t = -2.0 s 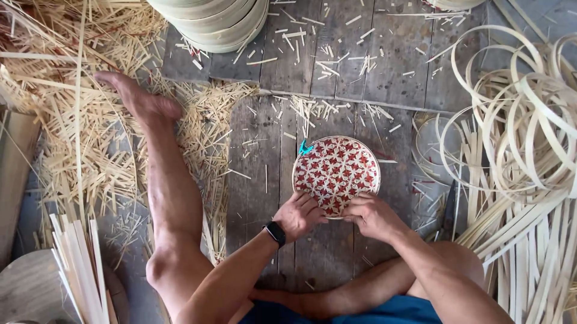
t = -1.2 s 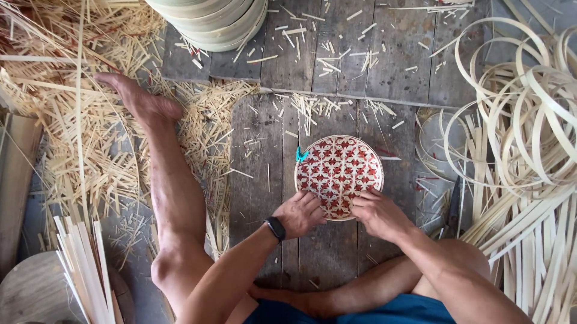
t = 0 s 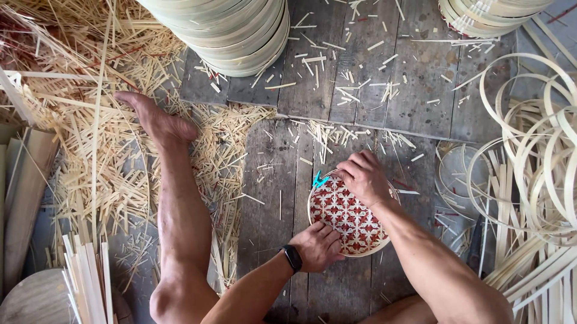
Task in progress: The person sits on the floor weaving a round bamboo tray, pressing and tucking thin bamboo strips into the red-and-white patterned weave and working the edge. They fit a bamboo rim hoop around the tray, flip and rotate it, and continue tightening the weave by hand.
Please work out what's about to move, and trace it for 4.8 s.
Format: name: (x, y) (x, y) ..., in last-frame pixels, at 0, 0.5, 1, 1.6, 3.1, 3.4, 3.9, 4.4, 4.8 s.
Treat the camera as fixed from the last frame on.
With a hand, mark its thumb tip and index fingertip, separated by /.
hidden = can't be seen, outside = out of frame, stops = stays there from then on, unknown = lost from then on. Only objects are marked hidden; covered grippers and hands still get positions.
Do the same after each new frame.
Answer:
red-and-white woven bamboo tray: (352, 212) (352, 213) (348, 194) (353, 203) (356, 193) stops
left hand: (342, 259)/(331, 246) (341, 258)/(332, 245) (342, 252)/(341, 239) (340, 246)/(331, 241) (340, 235)/(339, 230) (337, 237)/(337, 231) (335, 239)/(337, 228) (335, 239)/(341, 233) (324, 235)/(335, 227)
right hand: (337, 174)/(341, 169) (377, 184)/(386, 181) (345, 242)/(349, 222) (354, 251)/(356, 247) (365, 237)/(362, 236) (359, 239)/(362, 237) (366, 241)/(363, 239) (359, 240)/(355, 239) (361, 237)/(353, 236)

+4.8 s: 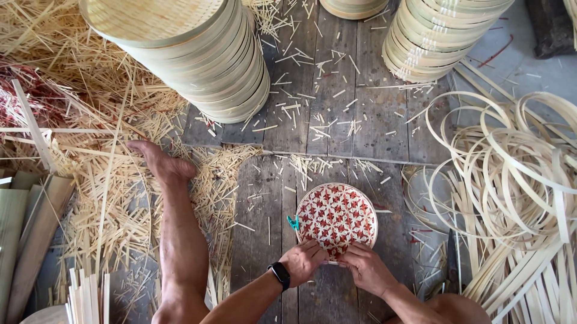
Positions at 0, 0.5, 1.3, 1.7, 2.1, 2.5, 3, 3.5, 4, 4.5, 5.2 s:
red-and-white woven bamboo tray: (336, 222) (335, 221) (333, 222) (332, 222) (331, 223) (333, 225) (322, 228) (324, 228) (339, 243) (346, 233) (343, 241)
left hand: (315, 265)/(323, 255) (316, 263)/(323, 259) (321, 264)/(324, 264) (321, 261)/(324, 260) (320, 264)/(322, 266) (325, 266)/(326, 266) (299, 248)/(285, 244) (296, 248)/(295, 252) (329, 251)/(327, 243) (331, 256)/(329, 243) (340, 265)/(339, 248)
right hand: (349, 264)/(342, 263) (347, 265)/(339, 262) (344, 262)/(339, 266) (345, 262)/(337, 265) (342, 267)/(337, 268) (352, 265)/(347, 264) (332, 274)/(335, 268) (326, 273)/(328, 263) (360, 255)/(355, 245) (356, 251)/(361, 223) (346, 261)/(351, 245)

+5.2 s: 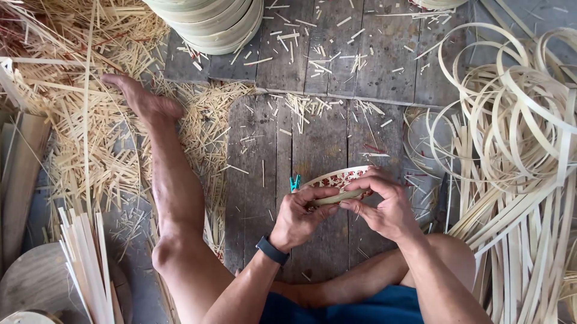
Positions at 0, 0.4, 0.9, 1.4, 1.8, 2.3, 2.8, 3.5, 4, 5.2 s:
red-and-white woven bamboo tray: (339, 185) (341, 181) (330, 180) (329, 180) (332, 179) (329, 197) (318, 182) (326, 177) (334, 164) (325, 201)
left hand: (334, 210)/(334, 192) (331, 207)/(331, 188) (335, 209)/(342, 203) (339, 206)/(344, 200) (337, 203)/(344, 199) (330, 240)/(349, 229) (314, 228)/(329, 212) (327, 222)/(323, 216) (333, 202)/(333, 195) (285, 189)/(285, 177)
right hand: (341, 206)/(348, 190) (348, 201)/(362, 171) (350, 209)/(354, 187) (354, 210)/(356, 189) (352, 207)/(354, 189) (374, 195)/(377, 180) (362, 202)/(357, 187) (347, 217)/(346, 214) (347, 204)/(348, 197) (332, 165)/(342, 164)

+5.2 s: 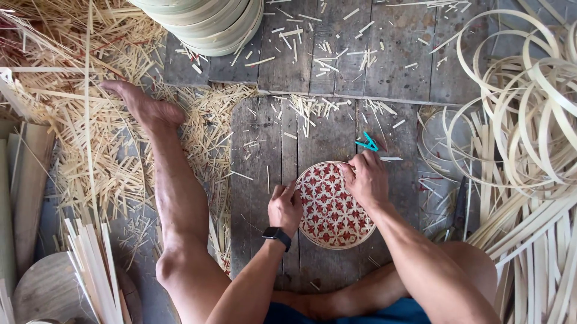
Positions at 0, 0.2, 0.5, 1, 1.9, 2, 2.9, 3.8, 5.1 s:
red-and-white woven bamboo tray: (335, 204) (335, 202) (341, 205) (349, 214) (369, 228) (360, 229) (359, 228) (381, 261) (339, 223)
left hand: (293, 193)/(293, 180) (294, 196)/(294, 183) (304, 196)/(291, 178) (323, 189)/(321, 176) (350, 230)/(353, 214) (322, 209)/(327, 194) (304, 188)/(311, 184) (357, 211)/(362, 199) (333, 183)/(329, 178)
right hand: (342, 167)/(353, 166) (344, 165)/(355, 169) (369, 189)/(385, 168) (379, 190)/(377, 179) (382, 236)/(380, 208) (406, 228)/(408, 195) (433, 215)/(413, 204) (430, 232)/(413, 208) (352, 181)/(351, 177)

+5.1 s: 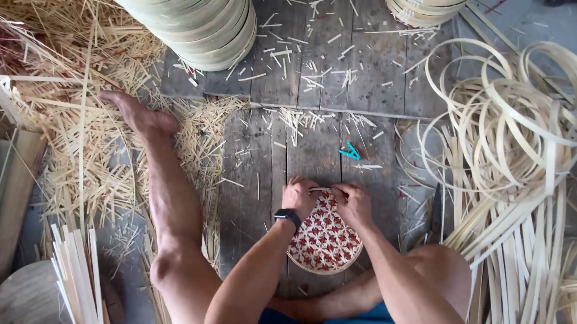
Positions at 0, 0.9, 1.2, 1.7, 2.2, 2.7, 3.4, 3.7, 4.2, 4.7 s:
red-and-white woven bamboo tray: (325, 231) (324, 231) (324, 231) (331, 222) (334, 207) (331, 211) (399, 180) hidden hidden hidden
left hand: (319, 193)/(315, 188) (309, 195)/(313, 190) (309, 193)/(311, 190) (295, 226)/(291, 210) (298, 229)/(290, 208) (315, 249)/(312, 244) (272, 218)/(270, 212) (280, 216)/(278, 211) (285, 216)/(275, 207) (285, 213)/(275, 205)
right hand: (336, 190)/(336, 187) (361, 224)/(362, 219) (361, 223)/(365, 218) (370, 222)/(374, 211) (369, 216)/(377, 204) (333, 255)/(336, 245) (453, 201)/(450, 199) (543, 226)/(544, 225) outside outside

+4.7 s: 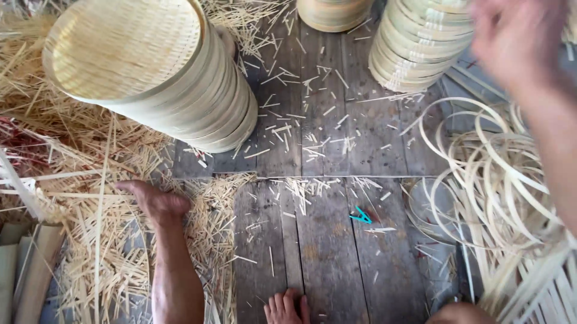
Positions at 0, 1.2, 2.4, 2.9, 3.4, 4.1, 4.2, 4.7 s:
teal plastic clip: (362, 216) (362, 216) (362, 216) (362, 216) (362, 227) (350, 249) stops
red-and-white woven bamboo tray: hidden (342, 280) (350, 299) stops
bamboo rim hoop: hidden (547, 129) (350, 302) (349, 304) (351, 305) (350, 304) (349, 300) (350, 298)
left hand: (303, 295)/(293, 287) (301, 278)/(295, 276) (322, 263)/(328, 252) (325, 259)/(328, 252) (326, 260)/(329, 254) (328, 261)/(333, 252) (329, 258)/(328, 245) outside
right hand: (484, 32)/(479, 32) outside (385, 277)/(379, 268) (388, 287)/(379, 271) (363, 233)/(364, 216) (350, 268)/(355, 245) (357, 290)/(362, 266) outside

